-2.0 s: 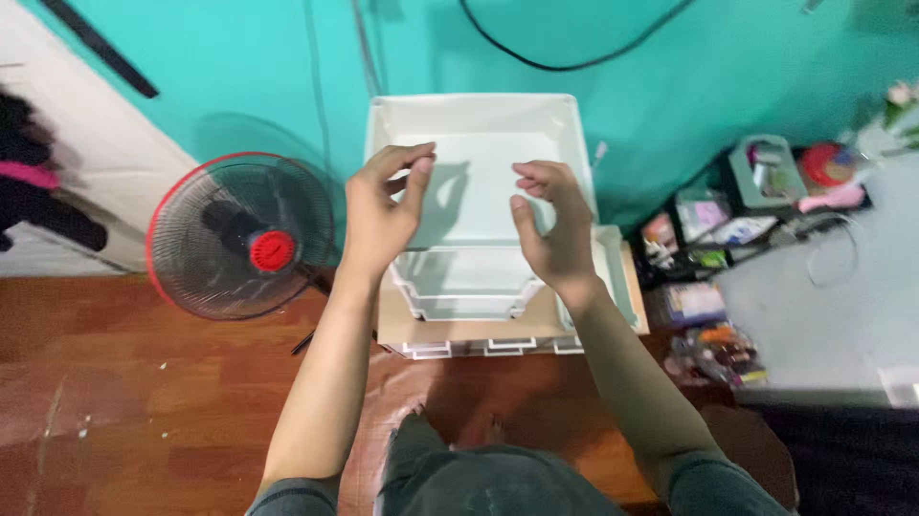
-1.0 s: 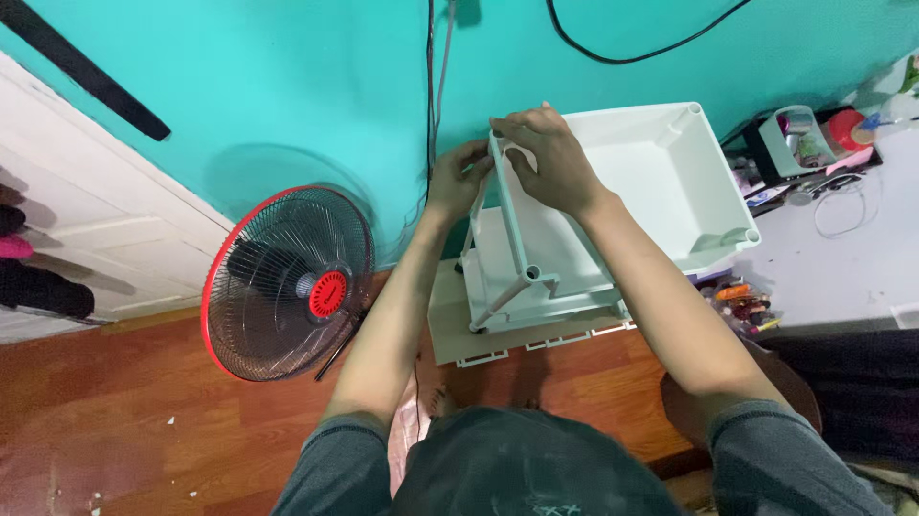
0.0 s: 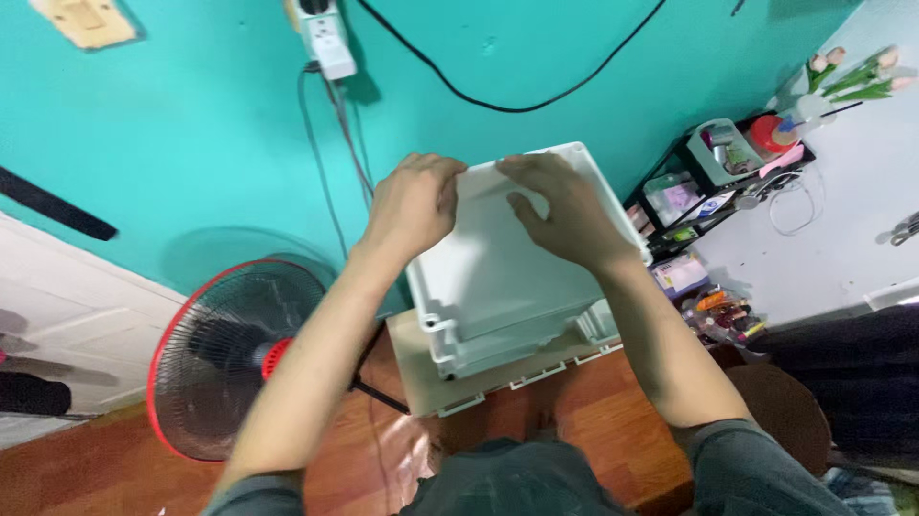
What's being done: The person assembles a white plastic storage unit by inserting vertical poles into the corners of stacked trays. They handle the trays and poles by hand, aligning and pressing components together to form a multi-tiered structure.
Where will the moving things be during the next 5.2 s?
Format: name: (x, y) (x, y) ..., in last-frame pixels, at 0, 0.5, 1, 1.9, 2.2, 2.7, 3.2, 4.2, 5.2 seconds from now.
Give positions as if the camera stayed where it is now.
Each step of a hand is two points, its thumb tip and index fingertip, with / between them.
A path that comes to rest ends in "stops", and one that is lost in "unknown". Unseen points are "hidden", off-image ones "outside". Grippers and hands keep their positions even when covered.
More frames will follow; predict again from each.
white plastic tray: (514, 238) (500, 193) (484, 188) (470, 207) (477, 205) (481, 214) (492, 215) (498, 180) (500, 197)
left hand: (444, 186)/(459, 172) (580, 131)/(583, 108) (560, 123)/(571, 91) (536, 101)/(531, 78) (395, 108)/(379, 144) (397, 133)/(383, 152) (391, 129)/(380, 149) (423, 193)/(389, 161) (406, 248)/(403, 236)
right hand: (514, 200)/(500, 167) (601, 138)/(595, 115) (557, 139)/(550, 130) (554, 105)/(541, 119) (521, 96)/(537, 118) (519, 107)/(528, 130) (524, 105)/(521, 121) (556, 155)/(552, 118) (600, 205)/(587, 189)

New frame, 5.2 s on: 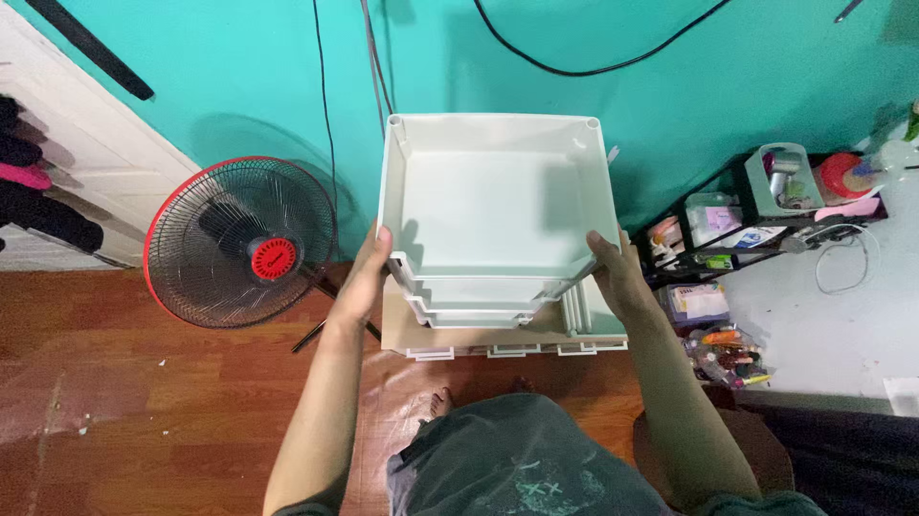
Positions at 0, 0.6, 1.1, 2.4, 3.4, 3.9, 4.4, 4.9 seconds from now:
white plastic tray: (497, 198) (498, 205) (508, 203) (469, 213) stops
white plastic pole: hidden hidden hidden hidden (626, 315) (695, 346) (744, 367) (690, 425)
left hand: (384, 229)/(392, 211) (379, 247)/(381, 228) (376, 282)/(380, 256) (660, 390)/(663, 397) (637, 350)/(638, 352) (693, 335)/(680, 331) (716, 388)/(702, 377) (675, 464)/(664, 451)
right hand: (595, 234)/(591, 211) (602, 253)/(593, 234) (651, 288)/(644, 240) (731, 383)/(715, 379) (637, 349)/(646, 350) (736, 364)/(727, 352) (795, 351)/(782, 339) (731, 381)/(721, 382)

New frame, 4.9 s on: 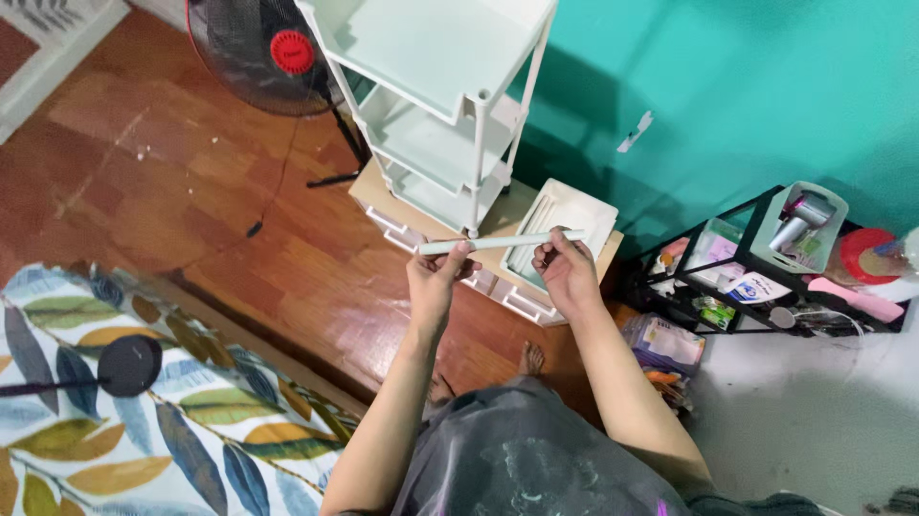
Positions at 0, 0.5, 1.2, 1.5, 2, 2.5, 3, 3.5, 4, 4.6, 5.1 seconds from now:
white plastic pole: (501, 241) (553, 133) outside outside outside outside outside outside outside outside outside
left hand: (462, 244)/(467, 244) (482, 114)/(500, 113) outside outside outside outside outside outside outside outside outside
right hand: (558, 233)/(553, 235) (563, 134)/(545, 133) outside outside outside (531, 22)/outside (533, 13)/outside (543, 22)/outside (542, 29)/outside (540, 25)/outside (550, 23)/outside

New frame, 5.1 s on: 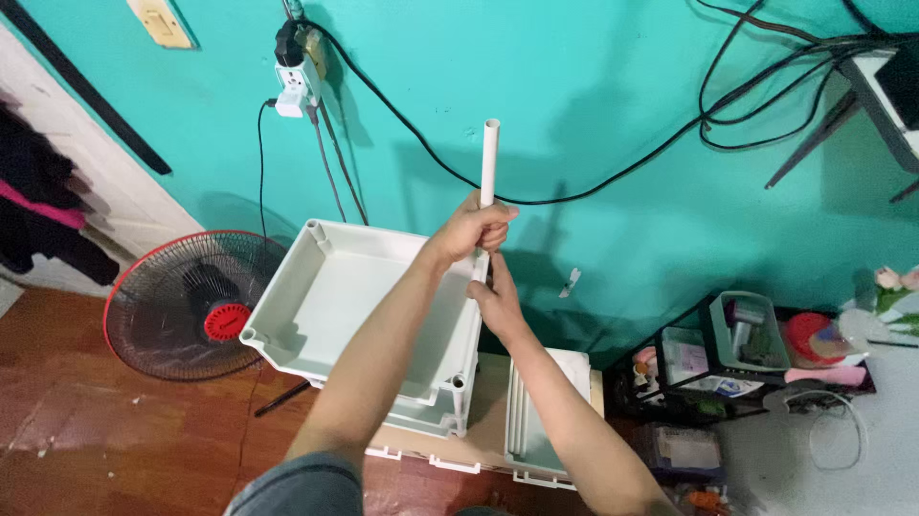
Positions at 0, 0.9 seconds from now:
left hand: (514, 207)/(482, 224) (504, 186)/(500, 205)

